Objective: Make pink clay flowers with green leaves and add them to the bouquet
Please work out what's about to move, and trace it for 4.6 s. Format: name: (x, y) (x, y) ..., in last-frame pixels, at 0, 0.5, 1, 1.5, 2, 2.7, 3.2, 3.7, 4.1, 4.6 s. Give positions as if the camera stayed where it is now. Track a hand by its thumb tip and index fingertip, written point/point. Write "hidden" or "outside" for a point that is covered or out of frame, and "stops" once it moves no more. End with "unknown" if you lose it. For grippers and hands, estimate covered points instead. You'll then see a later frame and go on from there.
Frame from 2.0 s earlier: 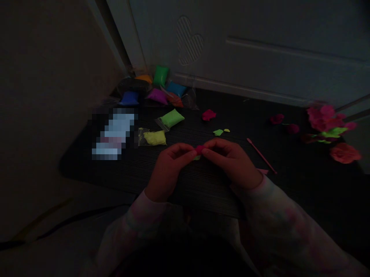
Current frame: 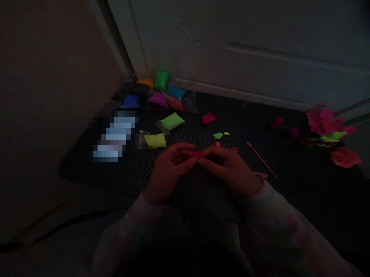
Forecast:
flat pink clay piece: (197, 155) (199, 158) (199, 158) (201, 156) (199, 159) (196, 156) (196, 156) (196, 157) (203, 151) (199, 156)
left hand: (199, 159)/(193, 147) (200, 160)/(195, 147) (197, 159)/(193, 146) (197, 160)/(192, 141) (199, 164)/(198, 147) (199, 163)/(195, 144) (199, 162)/(194, 143) (199, 162)/(194, 144) (187, 151)/(185, 141) (197, 154)/(193, 140)
right hand: (198, 161)/(196, 162) (199, 159)/(198, 160) (197, 163)/(198, 163) (198, 161)/(199, 161) (200, 158)/(201, 158) (199, 159)/(198, 159) (200, 158)/(199, 159) (200, 158)/(200, 159) (207, 152)/(207, 155) (203, 154)/(201, 156)

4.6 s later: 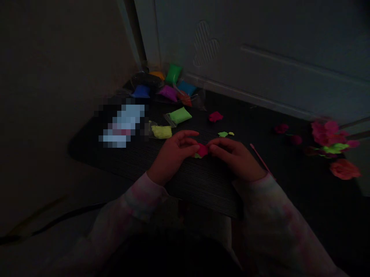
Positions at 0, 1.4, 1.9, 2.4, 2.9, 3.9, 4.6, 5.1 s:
pink clay flower with green leaves: (323, 152) (323, 152) (323, 152) (323, 152) (323, 152) (323, 152) (333, 151) (341, 153)
left hand: (202, 147)/(199, 135) (191, 142)/(193, 136) (194, 148)/(196, 138) (194, 148)/(197, 137) (195, 148)/(197, 137) (199, 147)/(195, 136) (199, 144)/(195, 137) (198, 143)/(194, 136)
right hand: (208, 149)/(205, 150) (205, 152)/(206, 157) (204, 152)/(205, 157) (204, 152)/(204, 156) (205, 152)/(204, 157) (204, 151)/(205, 155) (317, 151)/(323, 148) (329, 150)/(330, 146)

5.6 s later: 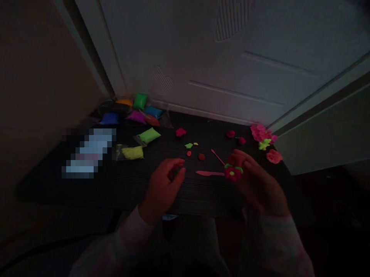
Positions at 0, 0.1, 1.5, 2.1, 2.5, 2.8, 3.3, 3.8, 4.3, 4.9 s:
pink clay flower with green leaves: (232, 172) (224, 173) (192, 195) (190, 186) (194, 189) (196, 191) (195, 191) (201, 185) (204, 194) (196, 187)
small brown clay pot: hidden hidden (221, 197) (214, 187) (213, 190) (213, 192) (211, 193) (215, 188) (240, 172) (216, 186)
left hand: (185, 168)/(185, 162) (192, 172)/(193, 167) (203, 198)/(205, 197) (199, 189)/(197, 184) (202, 193)/(200, 191) (203, 195)/(201, 192) (204, 195)/(203, 194) (208, 187)/(202, 182) (207, 192)/(207, 186) (197, 193)/(200, 184)
right hand: (242, 161)/(237, 152) (235, 163)/(230, 155) (220, 208)/(219, 186) (210, 195)/(213, 181) (213, 201)/(214, 185) (211, 202)/(211, 186) (208, 202)/(209, 187) (214, 197)/(215, 184) (236, 169)/(237, 168) (217, 193)/(218, 183)

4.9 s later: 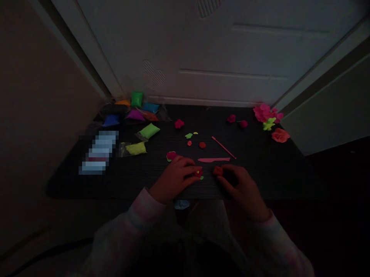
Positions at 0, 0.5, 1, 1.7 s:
bag of orange-brown clay: (151, 117) (151, 117) (153, 117) (174, 185)
left hand: (199, 179)/(202, 171) (198, 176)/(199, 161) (145, 116)/(145, 111) (172, 196)/(174, 201)
right hand: (219, 177)/(221, 168) (218, 180)/(221, 171) (216, 178)/(220, 167) (176, 222)/(175, 197)

